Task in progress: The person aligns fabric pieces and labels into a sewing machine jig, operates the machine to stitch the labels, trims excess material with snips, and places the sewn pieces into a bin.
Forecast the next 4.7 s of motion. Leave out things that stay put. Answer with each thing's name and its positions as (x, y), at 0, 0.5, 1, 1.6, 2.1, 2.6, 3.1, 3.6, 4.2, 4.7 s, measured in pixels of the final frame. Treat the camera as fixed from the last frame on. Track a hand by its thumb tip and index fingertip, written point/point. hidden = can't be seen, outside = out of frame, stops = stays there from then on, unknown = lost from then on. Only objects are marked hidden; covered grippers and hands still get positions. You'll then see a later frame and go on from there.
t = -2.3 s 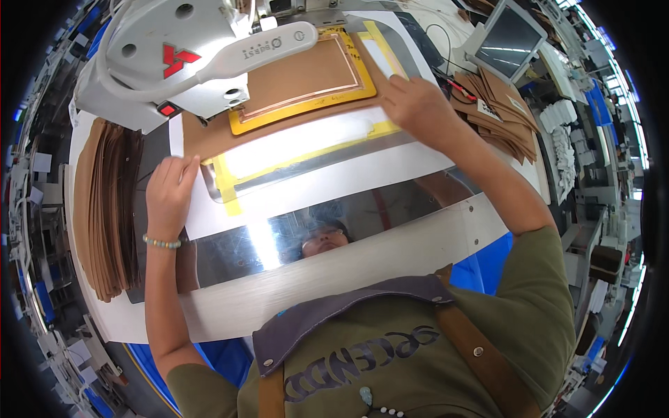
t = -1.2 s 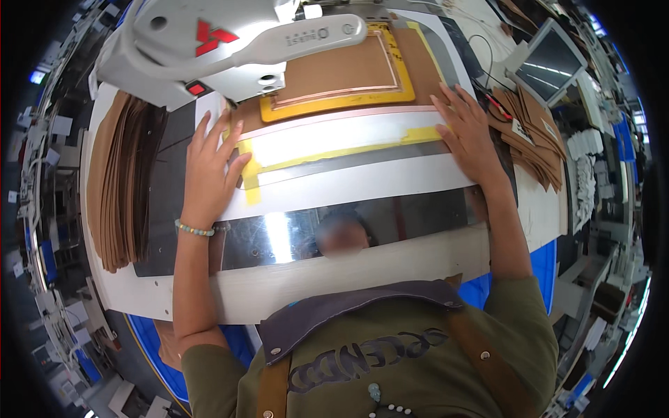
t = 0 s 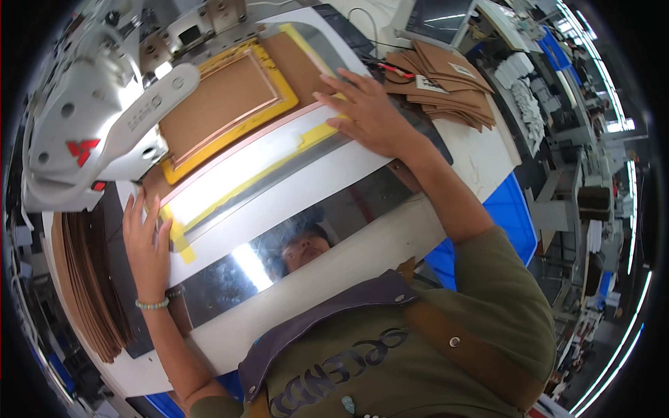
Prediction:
large brown fabric panel: (230, 113) (230, 109) (230, 109) (224, 118) (249, 91) stops
small brown fabric piece with white label: (452, 67) (452, 67) (447, 64) (212, 109) (199, 121) (218, 102) (217, 97) (218, 89) (222, 91) (219, 139)
left hand: (162, 222)/(155, 198) (191, 246)/(191, 211) outside (158, 226)/(157, 204) (158, 169)/(157, 152) (154, 156)/(155, 139) (145, 163)/(146, 145) (148, 153)/(149, 138) (155, 148)/(154, 135) (143, 168)/(141, 158)
right hand: (332, 121)/(321, 95) (393, 72)/(390, 53) (453, 61)/(456, 64) (212, 88)/(214, 90) (206, 106)/(207, 109) (200, 145)/(183, 157) (203, 145)/(181, 167) (200, 142)/(182, 158) (197, 150)/(186, 163) (198, 146)/(187, 150)

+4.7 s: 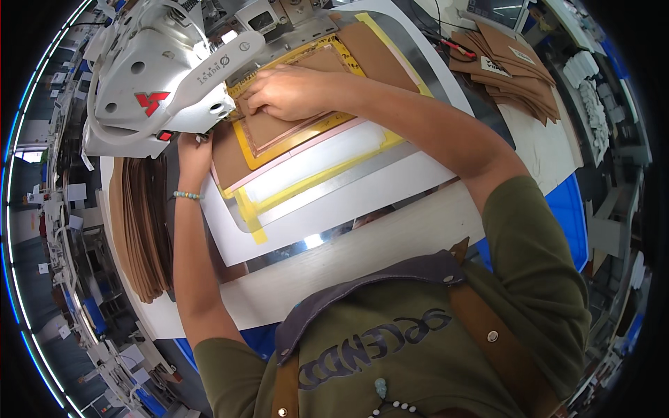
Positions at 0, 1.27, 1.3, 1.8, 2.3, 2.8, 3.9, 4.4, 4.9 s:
small brown fabric piece with white label: (287, 104) (312, 114) (312, 115) (313, 116) (307, 118) (298, 124) (231, 159) (229, 155) (231, 153)
yellow-framed sewing jig: (308, 134) (332, 151) (331, 152) (330, 156) (325, 157) (320, 158) (260, 187) (252, 187) (254, 188)
left hand: (210, 128)/(208, 120) (268, 155)/(269, 125) (269, 155)/(269, 124) (276, 152)/(269, 122) (273, 149)/(264, 123) (272, 145)/(262, 124) (258, 151)/(257, 127) (251, 194)/(255, 169) (264, 196)/(268, 165)
right hand: (266, 110)/(255, 113) (359, 90)/(337, 79) (360, 90)/(338, 79) (367, 90)/(343, 77) (360, 91)/(340, 81) (348, 98)/(334, 89) (345, 127)/(328, 111) (290, 136)/(266, 133) (286, 139)/(262, 134)

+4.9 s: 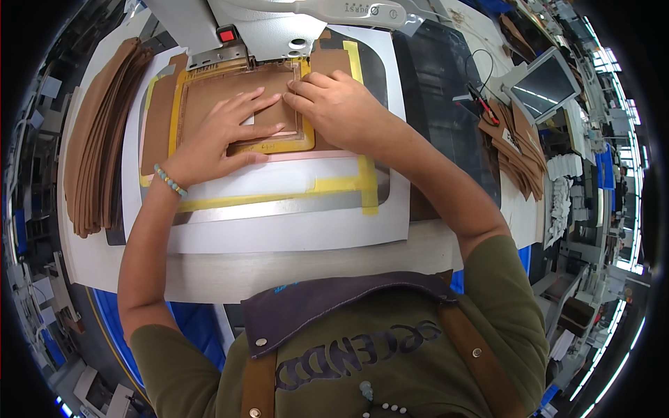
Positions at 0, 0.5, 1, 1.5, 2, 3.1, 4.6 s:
large brown fabric panel: (159, 120) (159, 120) (159, 120) (159, 120) (257, 86) (340, 70) (151, 317)
small brown fabric piece with white label: (238, 102) (239, 95) (239, 94) (230, 83) (234, 80) (234, 80) (153, 323)
yellow-framed sewing jig: (251, 148) (254, 136) (251, 117) (250, 103) (248, 104) (340, 91) (340, 91)
left hand: (263, 160)/(281, 130) (263, 150)/(279, 122) (269, 124)/(277, 97) (261, 99)/(270, 79) (156, 94)/(160, 80) (223, 84)/(223, 80) (154, 354)/(140, 356)
right hand: (311, 113)/(290, 97) (487, 218)/(480, 161) unknown

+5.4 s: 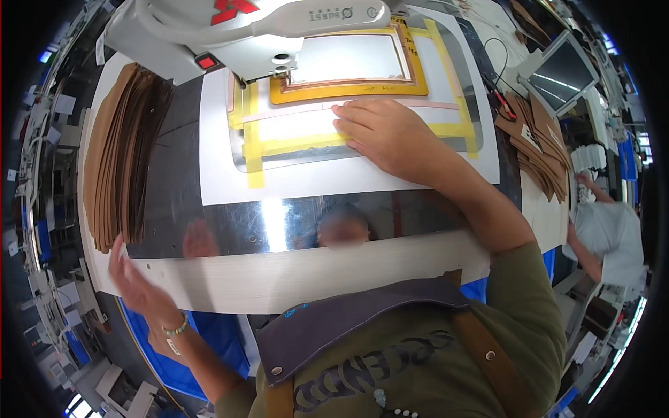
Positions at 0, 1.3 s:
left hand: (132, 263)/(123, 249) (272, 120)/(269, 110)
right hand: (353, 143)/(340, 124) (352, 60)/(351, 56)

